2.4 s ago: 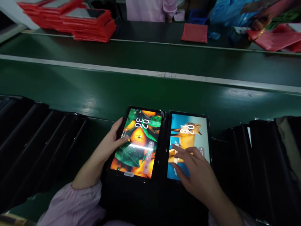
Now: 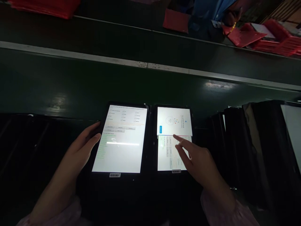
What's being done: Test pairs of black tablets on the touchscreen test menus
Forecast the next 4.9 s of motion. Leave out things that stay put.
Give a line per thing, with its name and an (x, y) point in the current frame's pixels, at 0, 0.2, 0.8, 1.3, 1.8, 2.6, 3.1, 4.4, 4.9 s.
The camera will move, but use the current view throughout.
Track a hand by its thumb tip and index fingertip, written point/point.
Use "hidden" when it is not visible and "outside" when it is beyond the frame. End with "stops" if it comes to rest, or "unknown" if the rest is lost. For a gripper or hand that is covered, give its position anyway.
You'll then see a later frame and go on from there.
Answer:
right hand: (178, 142)/(170, 140) (181, 125)/(175, 118) (156, 176)/(150, 167) (171, 144)/(166, 139) (182, 143)/(175, 138) (184, 147)/(176, 143) (181, 154)/(180, 164) (161, 145)/(160, 148) (180, 124)/(175, 121)

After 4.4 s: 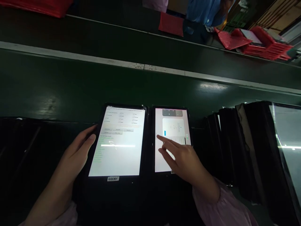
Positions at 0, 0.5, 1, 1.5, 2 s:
left hand: (95, 133)/(96, 127) (94, 133)/(95, 126) (96, 135)/(96, 123) (113, 159)/(86, 128) (92, 159)/(94, 138)
right hand: (159, 146)/(159, 149) (178, 125)/(173, 122) (183, 119)/(176, 115) (191, 131)/(184, 125) (186, 135)/(180, 132)

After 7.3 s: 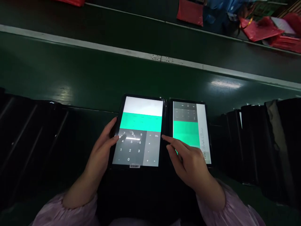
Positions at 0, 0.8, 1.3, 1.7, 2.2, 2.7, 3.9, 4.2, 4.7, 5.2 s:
left hand: (120, 130)/(116, 118) (117, 133)/(117, 121) (121, 130)/(118, 117) (122, 129)/(118, 116) (119, 130)/(117, 118) (116, 124)/(115, 115) (122, 109)/(121, 100) (121, 110)/(122, 99) (121, 113)/(122, 99) (122, 106)/(123, 95)
right hand: (169, 143)/(160, 138) (157, 129)/(151, 125) (140, 141)/(135, 139) (158, 130)/(152, 127) (153, 130)/(148, 130) (193, 117)/(185, 121) (212, 135)/(211, 132) (175, 153)/(171, 158) (206, 136)/(197, 135) (196, 116)/(189, 121)

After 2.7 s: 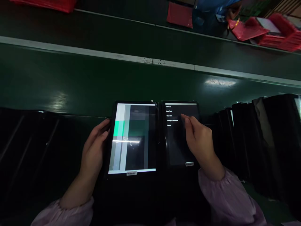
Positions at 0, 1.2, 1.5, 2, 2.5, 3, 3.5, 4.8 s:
black tablet with barcode sticker: (182, 134) (182, 134) (182, 134) (182, 134) (182, 134) (182, 134) (182, 134) (194, 143)
left hand: (108, 129)/(108, 121) (115, 114)/(114, 104) (114, 115)/(114, 104) (114, 118)/(115, 104) (114, 111)/(116, 100) (119, 108)/(116, 99) (115, 117)/(114, 104) (95, 134)/(109, 124)
right hand: (185, 118)/(178, 122) (205, 135)/(205, 132) (169, 155)/(165, 160) (198, 136)/(190, 136) (188, 117)/(182, 122) (202, 124)/(197, 134) (195, 130)/(192, 139) (211, 142)/(210, 130)

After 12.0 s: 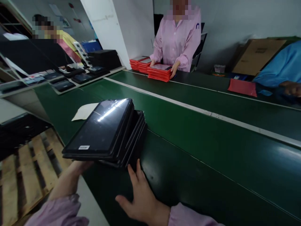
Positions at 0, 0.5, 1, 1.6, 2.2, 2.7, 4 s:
black tablet with barcode sticker: hidden (108, 129) (158, 162) (231, 212) outside outside (243, 221)
black tablet with barcode sticker: hidden hidden hidden (190, 188) (190, 184) (199, 193) (182, 187)
right hand: (114, 200)/(127, 164) (129, 141)/(133, 132) (190, 182)/(171, 157) outside/(252, 223) outside/(298, 225) (280, 224)/(293, 209) outside/(288, 224)

